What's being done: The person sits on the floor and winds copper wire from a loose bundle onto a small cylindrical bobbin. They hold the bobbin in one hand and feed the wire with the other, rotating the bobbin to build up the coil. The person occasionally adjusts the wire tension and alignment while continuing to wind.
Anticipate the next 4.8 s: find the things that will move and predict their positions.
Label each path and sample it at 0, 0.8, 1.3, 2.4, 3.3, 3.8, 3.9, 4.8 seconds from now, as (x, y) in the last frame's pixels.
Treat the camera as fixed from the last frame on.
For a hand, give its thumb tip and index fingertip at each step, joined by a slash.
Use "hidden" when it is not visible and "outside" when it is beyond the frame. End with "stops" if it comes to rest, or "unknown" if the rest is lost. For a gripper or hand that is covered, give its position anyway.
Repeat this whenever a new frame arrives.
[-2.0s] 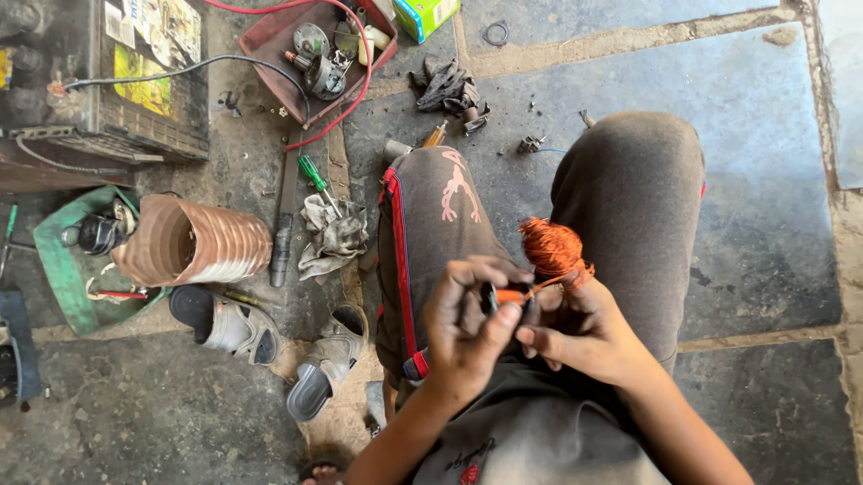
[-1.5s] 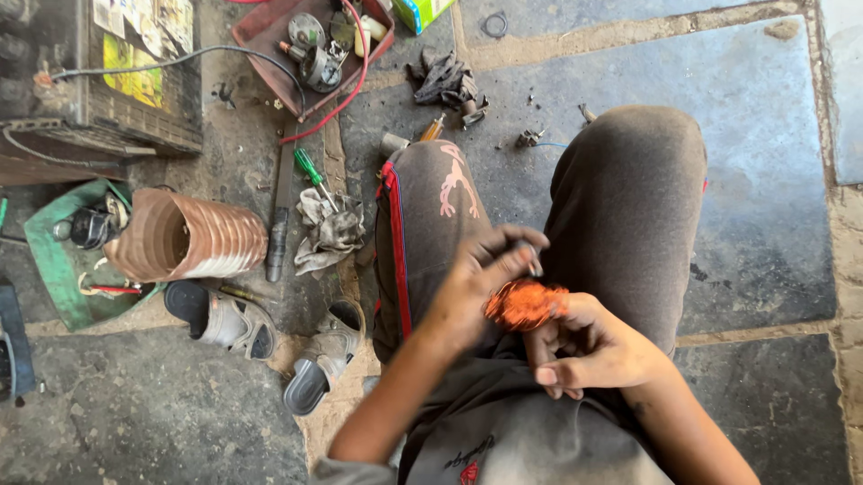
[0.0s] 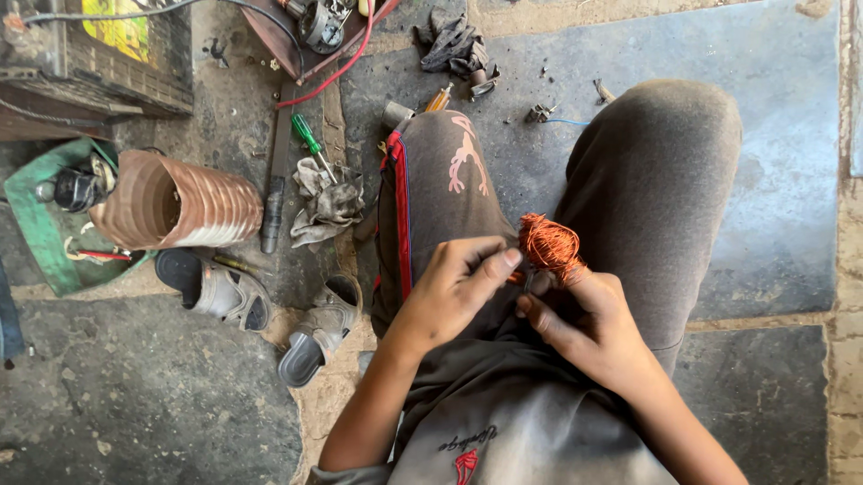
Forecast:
copper wire bundle: (550, 245) (552, 237) (547, 232) (526, 260) (537, 249) (584, 240) (595, 235) (579, 266)
small black bobbin: (516, 276) (505, 250) (478, 243) (526, 230) hidden hidden hidden (531, 293)
left hand: (516, 253)/(496, 279) (512, 267)/(500, 240) (483, 240)/(500, 248) (526, 219)/(533, 223) (540, 260)/(531, 221) (550, 272)/(558, 226) (551, 283)/(560, 266) (555, 308)/(540, 302)
right hand: (526, 308)/(533, 298) (522, 301)/(528, 293) (524, 297)/(526, 293) (510, 337)/(509, 305) (522, 307)/(527, 290) (552, 311)/(552, 261) (576, 316)/(572, 243) (570, 332)/(563, 320)

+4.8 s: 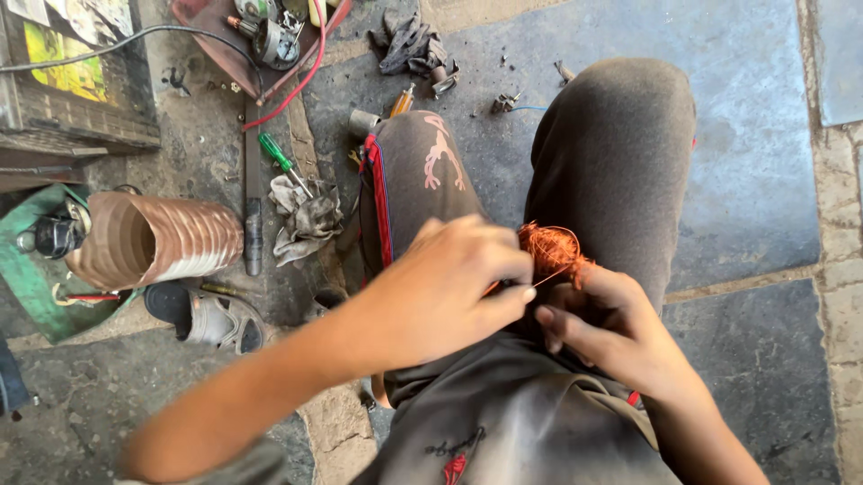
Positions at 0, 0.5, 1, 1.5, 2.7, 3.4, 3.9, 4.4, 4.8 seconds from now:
copper wire bundle: (550, 251) (673, 214) (640, 225) (701, 203) (707, 207) (545, 239) (770, 57) (674, 140) (561, 249)
small black bobbin: (496, 286) (547, 208) (538, 297) (509, 305) (449, 178) (359, 22) (405, 185) hidden hidden
left hand: (521, 299)/(508, 293) (509, 273)/(522, 248) (550, 314)/(580, 271) (490, 284)/(532, 281) (464, 203)/(430, 190) (338, 21)/(354, 15) (400, 173)/(418, 170) (558, 228)/(551, 262) (538, 219)/(526, 229)
right hand: (548, 319)/(540, 308) (666, 312)/(658, 271) (656, 321)/(626, 239) (725, 292)/(722, 282) (701, 325)/(697, 252) (590, 332)/(570, 303) (722, 233)/(745, 131) (667, 292)/(626, 201) (598, 323)/(570, 294)

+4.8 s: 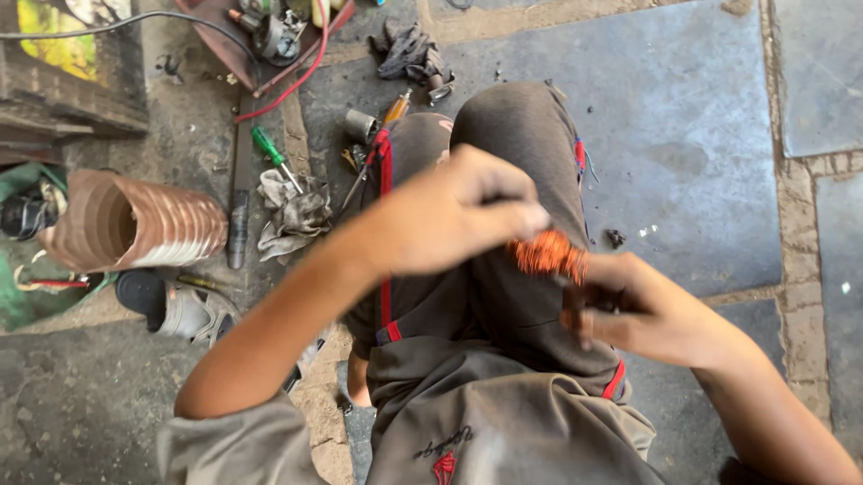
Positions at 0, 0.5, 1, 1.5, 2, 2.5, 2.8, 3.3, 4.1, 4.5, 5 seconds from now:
copper wire bundle: (547, 255) (553, 341) (606, 219) (518, 324) (515, 317) (594, 222) (581, 260) (569, 229) (625, 221) (633, 164) (579, 138)
small black bobbin: hidden hidden hidden hidden hidden (507, 286) (519, 296) (529, 318) (469, 348) (407, 267) (337, 272)
left hand: (531, 223)/(520, 233) (566, 302)/(550, 322) (543, 274)/(534, 270) (481, 249)/(486, 266) (481, 245)/(485, 262) (513, 300)/(514, 258) (504, 300)/(533, 265) (562, 284)/(567, 307) (459, 324)/(483, 336) (407, 284)/(400, 257) (329, 276)/(332, 262)
right hand: (578, 321)/(554, 295) (590, 387)/(548, 342) (607, 284)/(605, 281) (564, 367)/(557, 362) (561, 380)/(562, 369) (591, 312)/(591, 267) (625, 352)/(570, 287) (595, 315)/(563, 267) (670, 303)/(628, 236) (674, 246)/(637, 181) (624, 213)/(577, 154)

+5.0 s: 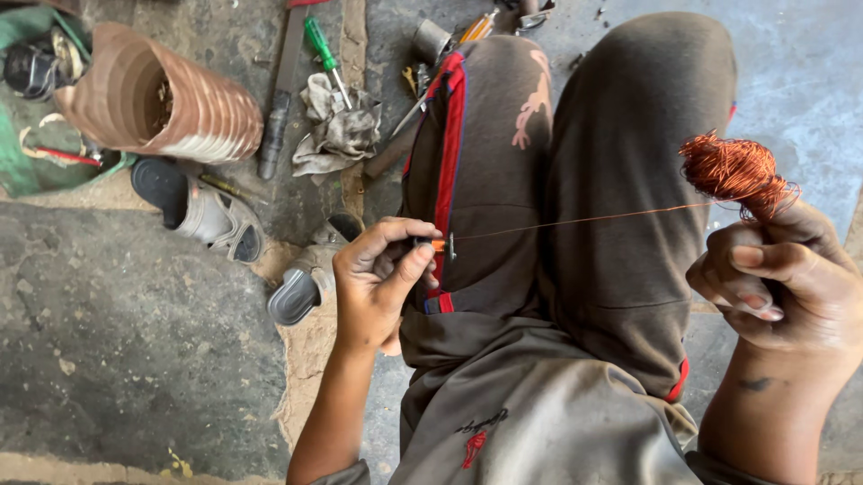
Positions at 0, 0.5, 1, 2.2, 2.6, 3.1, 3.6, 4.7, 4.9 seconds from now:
copper wire bundle: (734, 171) (716, 183) (698, 189) (606, 272) (609, 315) (682, 219) (554, 301) (601, 247) (557, 345)
small black bobbin: (433, 245) (304, 212) (366, 235) hidden hidden hidden hidden hidden hidden
left hand: (424, 248)/(429, 234) (299, 211)/(296, 202) (386, 238)/(381, 233) (612, 245)/(587, 269) (611, 252)/(587, 273) (638, 274)/(636, 266) (553, 239)/(543, 234) (593, 320)/(600, 303) (576, 315)/(571, 301)
right hand: (759, 258)/(727, 187) (727, 272)/(700, 184) (701, 286)/(697, 242) (637, 323)/(628, 313) (655, 354)/(630, 342) (676, 296)/(662, 270) (607, 371)/(604, 370) (630, 358)/(614, 282) (608, 391)/(576, 349)

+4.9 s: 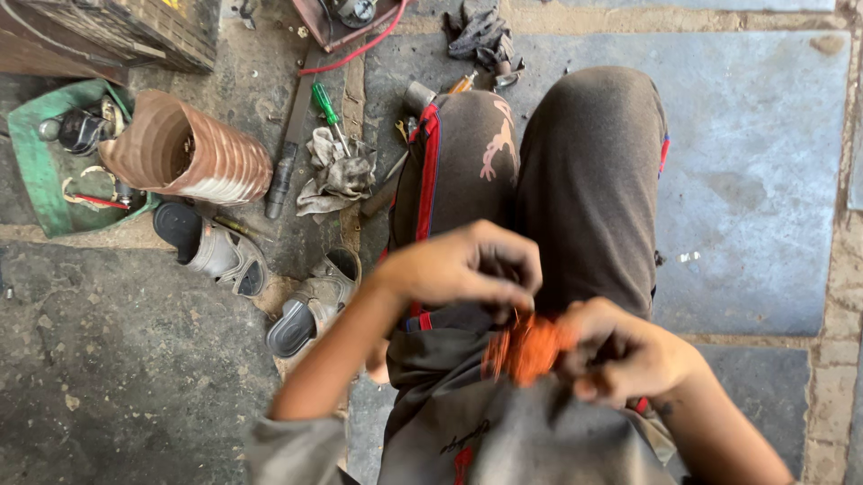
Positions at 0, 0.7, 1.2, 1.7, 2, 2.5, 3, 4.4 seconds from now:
copper wire bundle: (529, 348) (529, 238) (600, 225) (553, 289) (616, 282) (660, 228) (652, 215) (652, 223)
small black bobbin: hidden (537, 273) (557, 284) (538, 254) (543, 279) (552, 309) (537, 314) (539, 284)
left hand: (532, 308)/(529, 298) (554, 284)/(576, 246) (552, 289)/(544, 250) (540, 249)/(529, 234) (548, 277)/(534, 260) (549, 300)/(532, 284) (534, 303)/(518, 287) (539, 274)/(523, 260)
right hand: (576, 389)/(543, 349) (544, 316)/(527, 292) (595, 319)/(602, 258) (578, 343)/(552, 323) (652, 361)/(617, 327) (660, 330)/(650, 289) (664, 323)/(647, 318) (637, 330)/(619, 310)

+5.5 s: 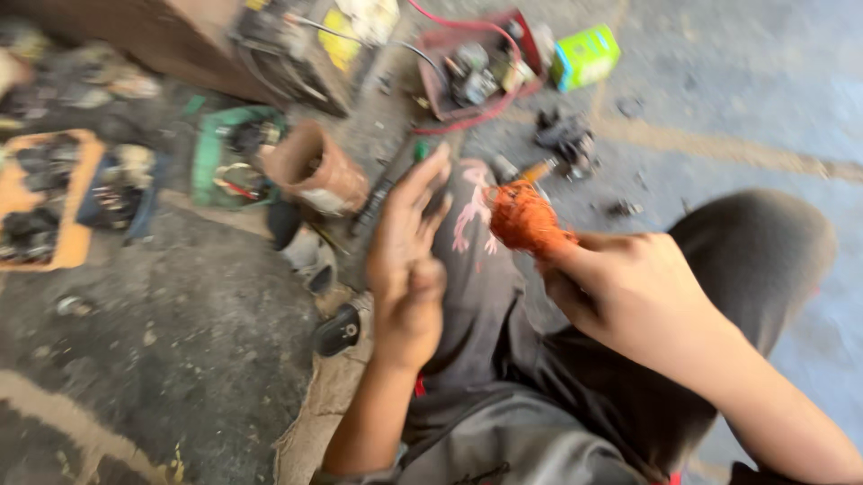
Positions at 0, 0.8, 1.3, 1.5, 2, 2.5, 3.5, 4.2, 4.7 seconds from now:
copper wire bundle: (526, 220) (467, 51) (431, 133) (427, 122) (335, 64) hidden hidden hidden hidden
left hand: (451, 272)/(433, 178) (480, 24)/(476, 32) (417, 94)/(428, 107) (420, 93)/(436, 93) (365, 16)/(364, 35) unknown
right hand: (557, 287)/(553, 265) (527, 149)/(466, 96) (464, 171)/(452, 160) (453, 160)/(437, 141) (287, 85)/(312, 26) unknown

